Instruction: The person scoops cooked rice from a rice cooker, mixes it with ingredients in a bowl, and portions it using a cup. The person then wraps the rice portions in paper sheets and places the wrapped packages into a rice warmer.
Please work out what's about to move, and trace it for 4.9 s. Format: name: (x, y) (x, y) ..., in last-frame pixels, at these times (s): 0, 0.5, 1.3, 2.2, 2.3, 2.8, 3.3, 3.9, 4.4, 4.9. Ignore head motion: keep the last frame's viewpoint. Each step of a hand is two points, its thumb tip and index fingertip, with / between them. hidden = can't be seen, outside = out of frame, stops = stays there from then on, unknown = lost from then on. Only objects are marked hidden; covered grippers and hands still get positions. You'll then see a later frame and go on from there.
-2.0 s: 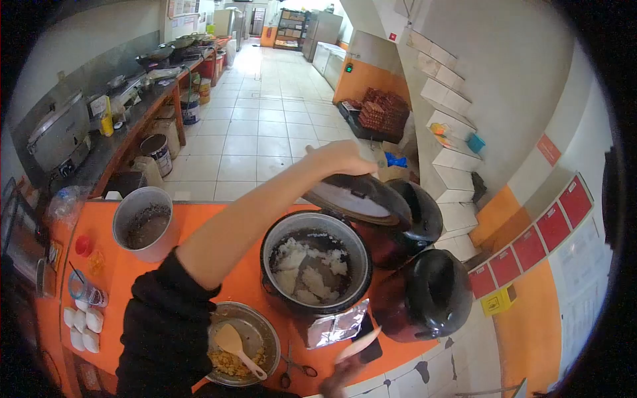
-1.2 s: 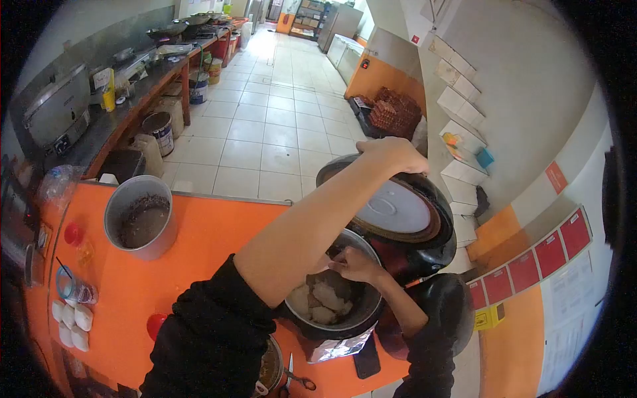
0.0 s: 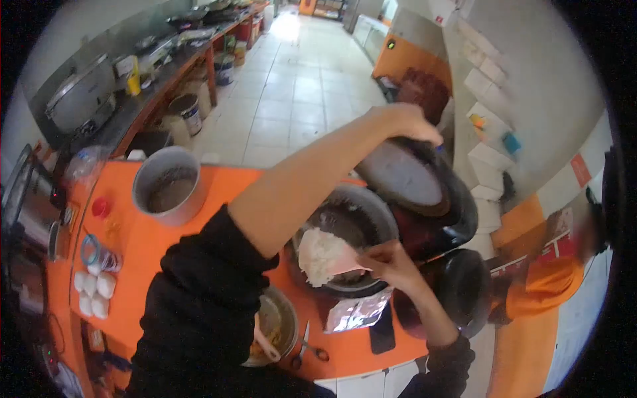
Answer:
black rice warmer lid: (408, 173) (411, 184) (418, 173) (417, 175) (418, 174) (414, 176) (405, 211) (353, 237) (347, 235) (347, 235)
pink rice paddle: (343, 261) (262, 328) (354, 258) (356, 264) (341, 269) (348, 253) (267, 323) (351, 349) (340, 350) (340, 350)
orange-stained rice paddle: (265, 343) (265, 343) (265, 343) (265, 343) (265, 343) (265, 343) (265, 343) (265, 343) (248, 366) (151, 358)
left hand: (435, 146)/(414, 136) (433, 155)/(409, 138) (438, 140)/(416, 131) (438, 143)/(416, 127) (438, 141)/(414, 130) (436, 145)/(419, 128) (419, 186)/(390, 171) (346, 259)/(340, 238) (260, 311)/(249, 281) (168, 313)/(154, 290)
right hand: (356, 262)/(357, 265) (272, 343)/(274, 338) (370, 255)/(373, 256) (366, 257)/(372, 255) (355, 262)/(363, 258) (361, 249)/(360, 247) (291, 338)/(297, 335) (353, 362)/(356, 364) (285, 348)/(291, 338) (219, 339)/(225, 332)

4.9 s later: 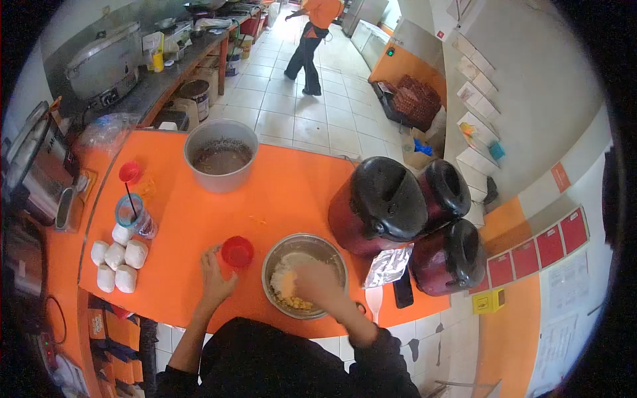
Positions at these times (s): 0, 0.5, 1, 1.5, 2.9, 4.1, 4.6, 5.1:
orange-stained rice paddle: (289, 284) (291, 271) (287, 273) (323, 283) (297, 283) (299, 283) (305, 279) (305, 282)
left hand: (230, 271)/(219, 247) (250, 281)/(248, 266) (266, 285)/(262, 266) (267, 288)/(266, 267) (266, 280)/(270, 261) stops
right hand: (303, 281)/(306, 274) (296, 274)/(301, 272) (288, 278)/(295, 277) (333, 285)/(341, 286) (306, 295)/(306, 289) (309, 286)/(311, 278) (315, 286)/(319, 279) (313, 282)/(314, 281)

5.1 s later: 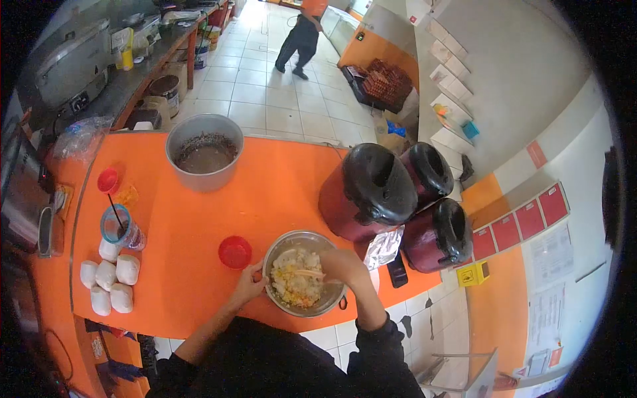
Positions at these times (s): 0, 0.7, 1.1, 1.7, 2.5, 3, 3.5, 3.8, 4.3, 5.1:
orange-stained rice paddle: (308, 274) (307, 272) (300, 276) (323, 260) (300, 251) (317, 255) (290, 282) (332, 276) (290, 300) (286, 282)
right hand: (316, 273)/(316, 272) (308, 273)/(308, 268) (311, 280)/(311, 276) (320, 271)/(327, 271) (317, 259)/(326, 261) (316, 265)/(317, 262) (298, 294)/(302, 295) (342, 275)/(353, 280) (292, 314)/(298, 313) (297, 287)/(299, 285)

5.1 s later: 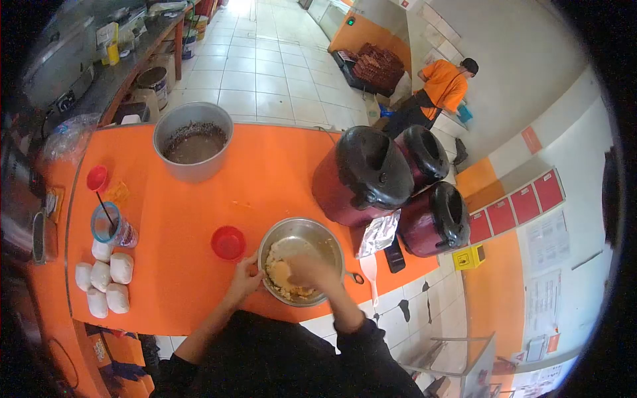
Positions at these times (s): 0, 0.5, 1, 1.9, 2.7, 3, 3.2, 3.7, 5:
orange-stained rice paddle: (282, 272) (278, 271) (301, 255) (287, 280) (284, 273) (312, 252) (284, 276) (296, 273) (286, 247)
right hand: (293, 277)/(295, 274) (286, 275)/(293, 274) (313, 256)/(321, 262) (297, 295)/(299, 296) (294, 282)/(303, 277) (308, 257)/(311, 255) (290, 285)/(292, 285) (301, 281)/(305, 277) (297, 246)/(301, 243)

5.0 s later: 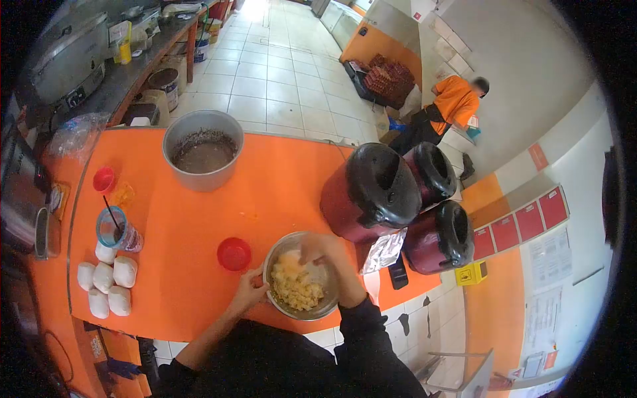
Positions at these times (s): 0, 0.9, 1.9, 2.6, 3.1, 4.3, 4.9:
orange-stained rice paddle: (292, 262) (296, 298) (327, 274) (299, 295) (296, 286) (282, 268) (285, 260)
right hand: (302, 261)/(307, 258) (313, 302)/(314, 302) (332, 279)/(342, 280) (307, 302)/(309, 302) (304, 293)/(307, 289) (292, 268)/(296, 261) (289, 265)/(292, 256)

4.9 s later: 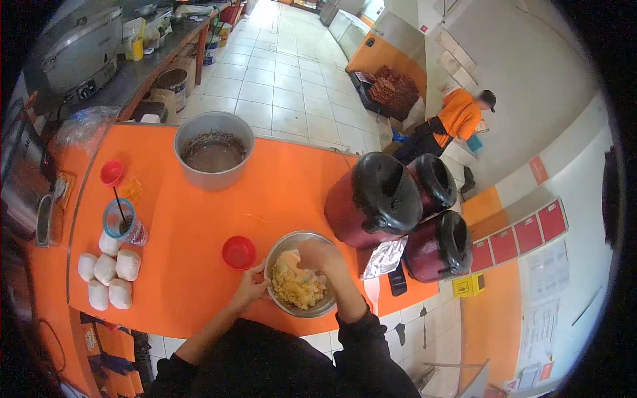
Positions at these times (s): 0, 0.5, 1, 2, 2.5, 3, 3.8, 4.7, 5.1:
orange-stained rice paddle: (290, 261) (289, 259) (287, 262) (292, 261) (289, 263) (330, 263) (291, 284) (310, 255) (293, 286)
left hand: (271, 282)/(272, 261) (269, 280)/(269, 259) (269, 282)/(270, 261) (276, 290)/(272, 276) (274, 288)/(270, 273) (274, 286)/(270, 272) (272, 286)/(268, 270) (270, 281)/(267, 263) (271, 281)/(269, 262)
right hand: (294, 266)/(296, 257) (294, 264)/(299, 258) (294, 266)/(297, 259) (291, 266)/(295, 263) (289, 269)/(294, 266) (334, 267)/(335, 266) (301, 293)/(307, 291) (315, 253)/(319, 253) (293, 307)/(298, 305)

